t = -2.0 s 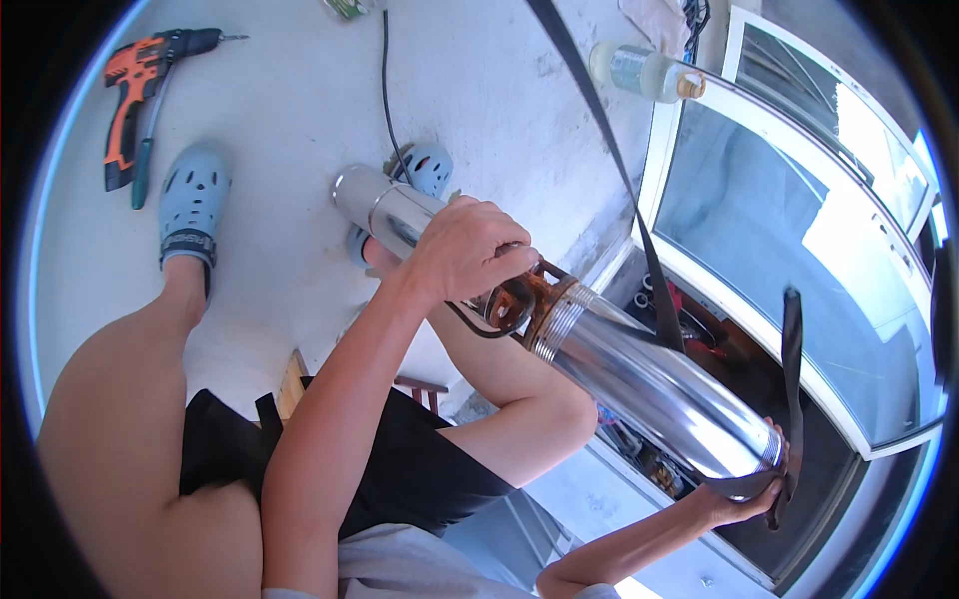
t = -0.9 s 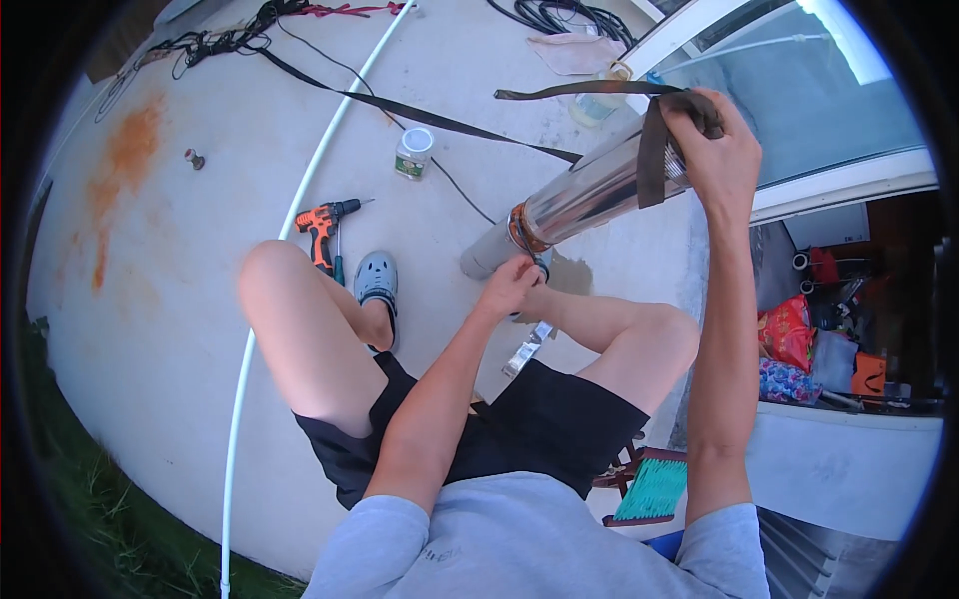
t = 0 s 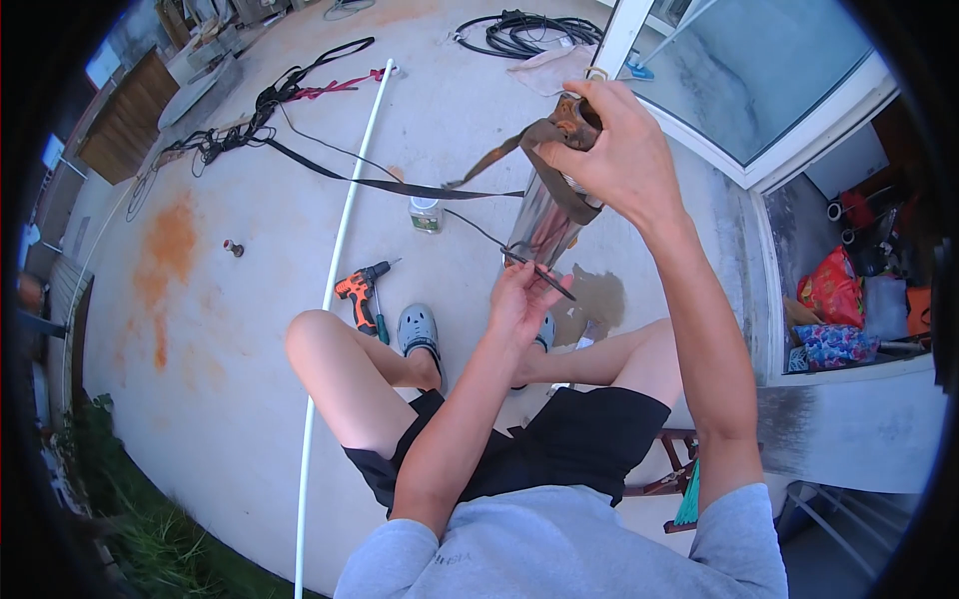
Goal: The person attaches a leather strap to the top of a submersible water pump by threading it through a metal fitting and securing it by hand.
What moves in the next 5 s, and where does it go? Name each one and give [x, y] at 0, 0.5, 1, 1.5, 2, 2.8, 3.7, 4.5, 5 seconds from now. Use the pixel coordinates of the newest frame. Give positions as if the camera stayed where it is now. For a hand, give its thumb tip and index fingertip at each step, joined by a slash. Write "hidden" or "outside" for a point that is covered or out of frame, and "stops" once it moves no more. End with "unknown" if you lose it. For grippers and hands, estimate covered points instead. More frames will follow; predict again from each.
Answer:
steel submersible water pump: [554, 202] [544, 207] [543, 204] [547, 226] [541, 221] [543, 223] [547, 219] [549, 216] [553, 222]
long dark brown strap: [542, 147] [510, 167] [510, 167] [525, 162] [545, 167] [584, 172] [578, 161] [540, 171] [529, 179]
thin black power cable: [487, 237] [525, 263] [571, 299] [493, 154] [471, 237] [455, 257] stops
left hand: [528, 262]/[532, 262] [510, 254]/[519, 254] [504, 272]/[511, 275] [524, 278]/[515, 245] [468, 261]/[448, 252] [551, 176]/[555, 150] [574, 176]/[581, 139] [535, 156]/[549, 142] [530, 174]/[546, 145]
right hand: [541, 142]/[571, 95] [573, 288]/[568, 294] [624, 226]/[635, 207] [562, 169]/[573, 113] [550, 191]/[549, 139] [594, 195]/[612, 162] [588, 185]/[601, 168] [554, 203]/[573, 180] [567, 176]/[566, 140]

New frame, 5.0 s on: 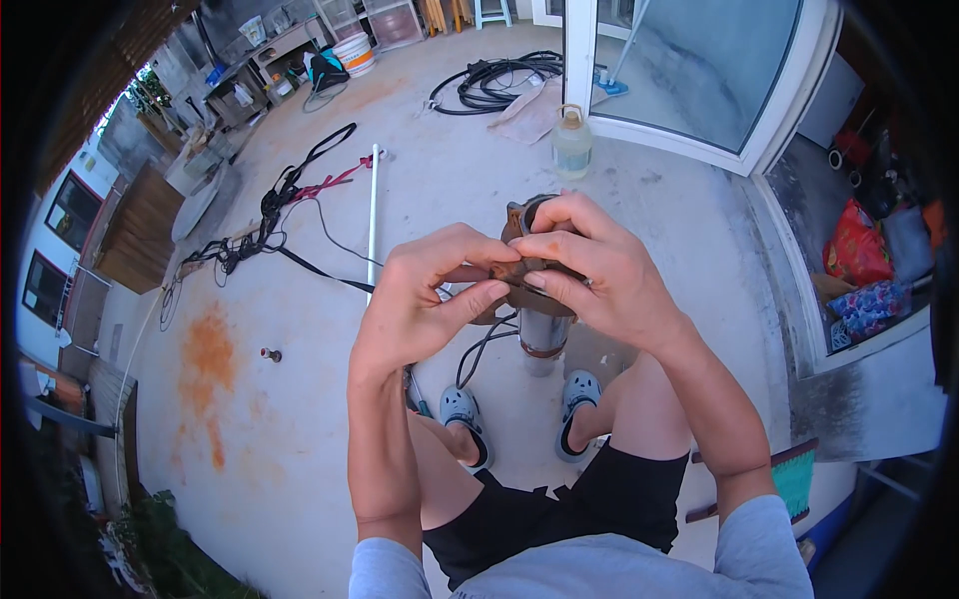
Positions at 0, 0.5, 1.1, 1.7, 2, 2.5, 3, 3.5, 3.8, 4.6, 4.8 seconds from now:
steel submersible water pump: [545, 314] [548, 325] [549, 330] [550, 322] [535, 318] [518, 330] [524, 341] [522, 342] [529, 331] [476, 340] [481, 341]
long dark brown strap: [512, 279] [513, 268] [485, 294] [506, 288] [542, 276] [568, 272] [566, 261] [568, 240] [579, 233] [560, 242] [569, 244]
left hand: [502, 290]/[511, 258] [495, 299]/[510, 280] [507, 296]/[497, 280] [531, 295]/[510, 254] [506, 292]/[507, 259] [533, 279]/[538, 251] [533, 276]/[522, 253] [543, 252]/[532, 242] [549, 240]/[537, 234] [560, 258]/[534, 248] [564, 266]/[537, 258]
right hand: [539, 282]/[528, 248] [536, 278]/[519, 248] [533, 279]/[522, 255] [542, 277]/[523, 255] [553, 275]/[531, 254] [570, 283]/[557, 260] [571, 290]/[563, 253] [581, 244]/[562, 215] [599, 208]/[569, 202] [587, 260]/[568, 226] [586, 261]/[563, 222]

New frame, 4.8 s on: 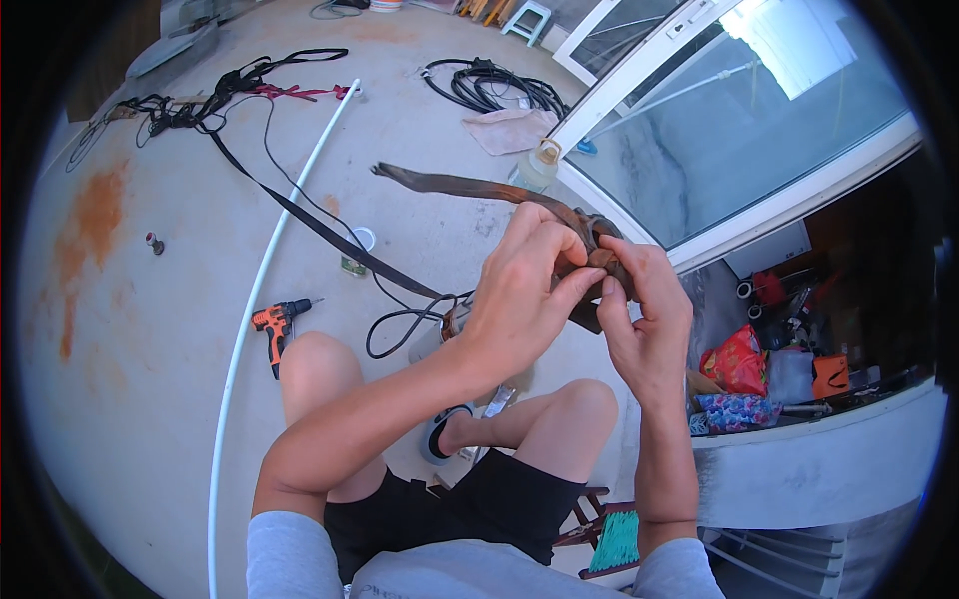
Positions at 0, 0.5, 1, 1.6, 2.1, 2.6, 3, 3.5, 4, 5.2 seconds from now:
steel submersible water pump: [474, 311] [556, 302] [563, 288] [549, 305] [546, 305] [558, 286] [557, 297] [561, 307] [547, 304] [588, 285]
long dark brown strap: [599, 261] [576, 262] [552, 266] [545, 255] [540, 262] [539, 261] [538, 261] [575, 247] [583, 237] [593, 240]
left hand: [587, 276]/[571, 259] [565, 272]/[555, 256] [538, 279]/[535, 259] [512, 242]/[521, 225] [532, 267]/[530, 251] [523, 266]/[526, 246] [517, 262]/[524, 229] [546, 244]/[557, 216] [566, 251]/[563, 219] [582, 258]/[562, 253]
right hand: [608, 280]/[611, 242] [593, 291]/[595, 255] [565, 307]/[580, 263] [564, 285]/[577, 255] [550, 302]/[569, 260] [539, 311]/[572, 258] [550, 314]/[590, 262] [600, 256]/[596, 231] [603, 225]/[580, 210] [618, 256]/[621, 240]

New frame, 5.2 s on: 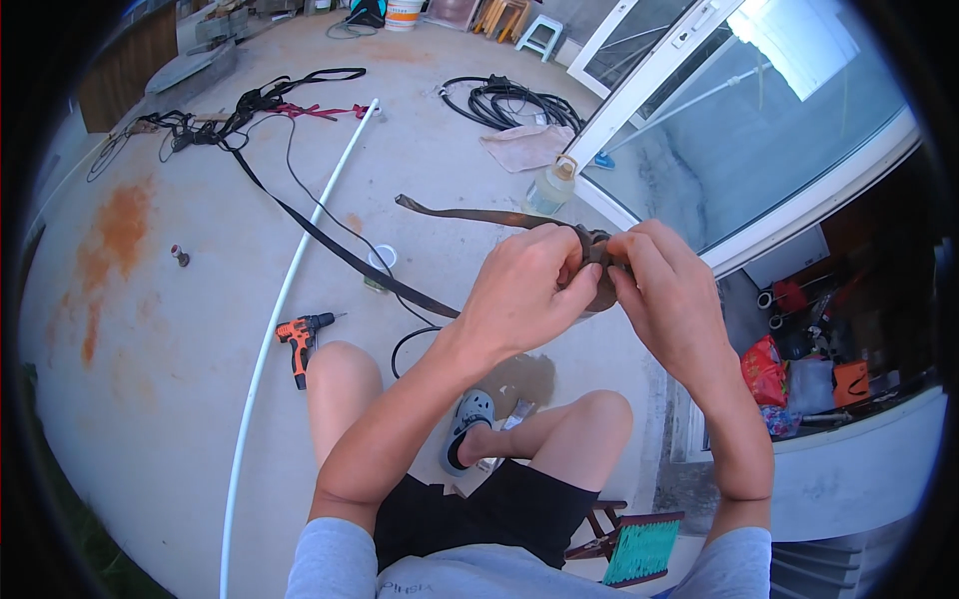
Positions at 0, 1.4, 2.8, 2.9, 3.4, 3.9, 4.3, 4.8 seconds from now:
steel submersible water pump: [592, 299] [590, 307] [525, 326] [526, 326] [540, 324] [530, 324] [602, 302] [631, 285]
long dark brown strap: [596, 256] [592, 255] [592, 266] [592, 260] [589, 263] [592, 264] [599, 267] [620, 262]
left hand: [586, 274]/[567, 269] [583, 266]/[580, 255] [583, 277]/[591, 257] [583, 274]/[590, 256] [581, 262]/[589, 255] [584, 273]/[594, 257] [581, 277]/[575, 267] [611, 266]/[597, 245]

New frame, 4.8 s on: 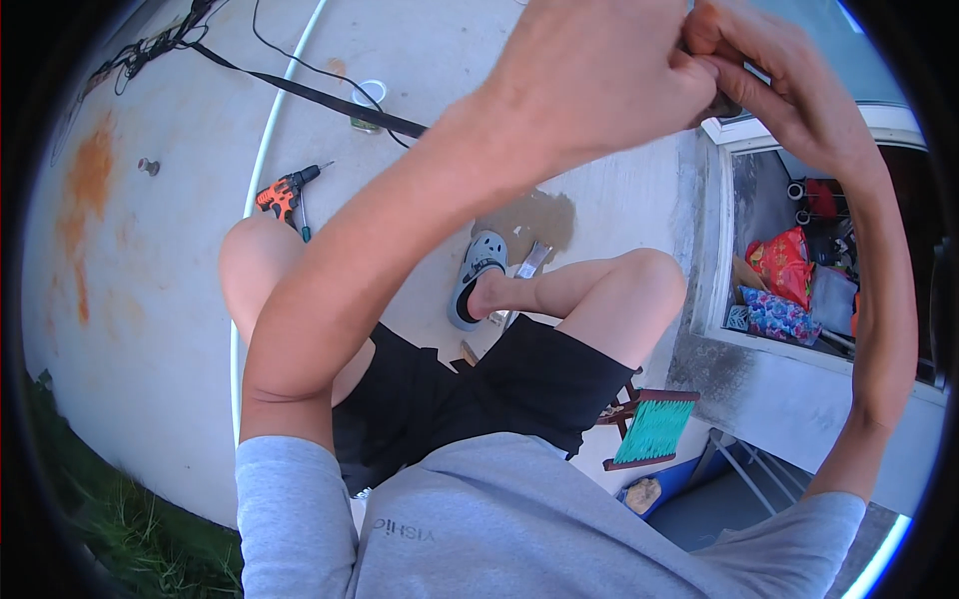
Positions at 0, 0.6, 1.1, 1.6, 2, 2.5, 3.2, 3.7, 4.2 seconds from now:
steel submersible water pump: [716, 108] [587, 133] [706, 51] [598, 134] [593, 135] [601, 126] [571, 152] [662, 94] [647, 105]
long dark brown strap: [701, 72] [710, 62] [700, 66] [679, 75] [663, 73] [656, 59] [663, 83] [683, 118] [661, 94]
left hand: [688, 74]/[664, 44] [689, 59]/[685, 58] [684, 82]/[673, 62] [643, 65]/[655, 63] [627, 68]/[643, 38] [623, 62]/[620, 16] [634, 93]/[650, 61] [638, 119]/[663, 95] [630, 106]/[649, 74]
right hand: [700, 82]/[713, 64] [709, 80]/[733, 58] [711, 109]/[726, 94] [672, 118]/[683, 95] [680, 87]/[684, 54] [679, 67]/[659, 43] [655, 121]/[667, 139] [663, 130]/[645, 143] [672, 121]/[672, 120]

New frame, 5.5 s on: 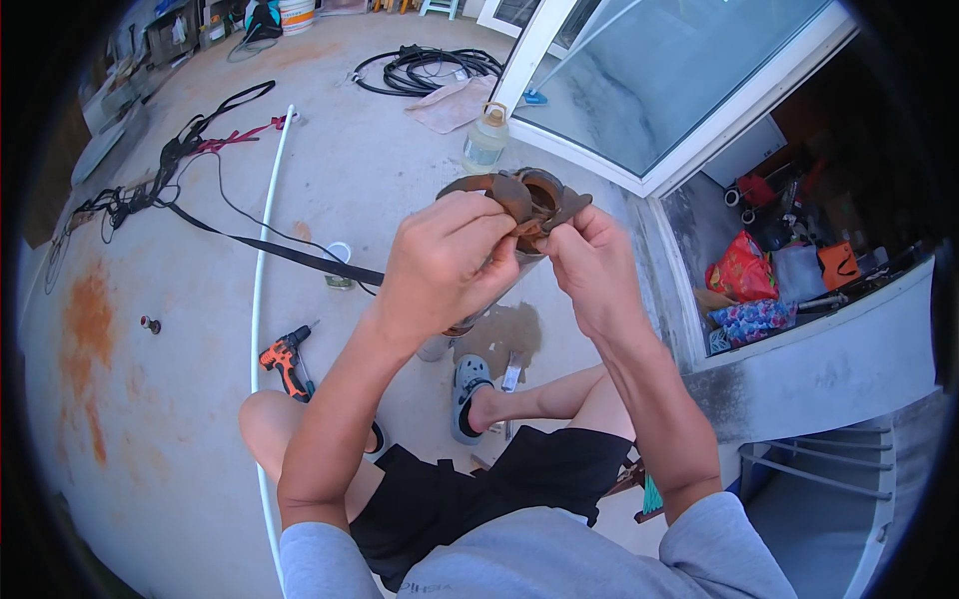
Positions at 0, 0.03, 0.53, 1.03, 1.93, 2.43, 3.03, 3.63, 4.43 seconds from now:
steel submersible water pump: [502, 285] [492, 293] [484, 283] [483, 287] [477, 286] [484, 281] [530, 219] [524, 227] [529, 227]
left hand: [500, 242]/[506, 226] [495, 238]/[502, 223] [509, 239]/[507, 212] [515, 246]/[523, 213] [503, 242]/[509, 202] [501, 234]/[513, 213] [517, 239]/[516, 217] [516, 252]/[503, 252] [501, 251]/[531, 205]
right hand: [544, 230]/[546, 239] [544, 227]/[544, 237] [546, 239]/[545, 247] [537, 223]/[540, 250] [539, 234]/[544, 249] [534, 235]/[531, 259] [541, 237]/[548, 244] [543, 244]/[556, 252] [539, 244]/[543, 258]

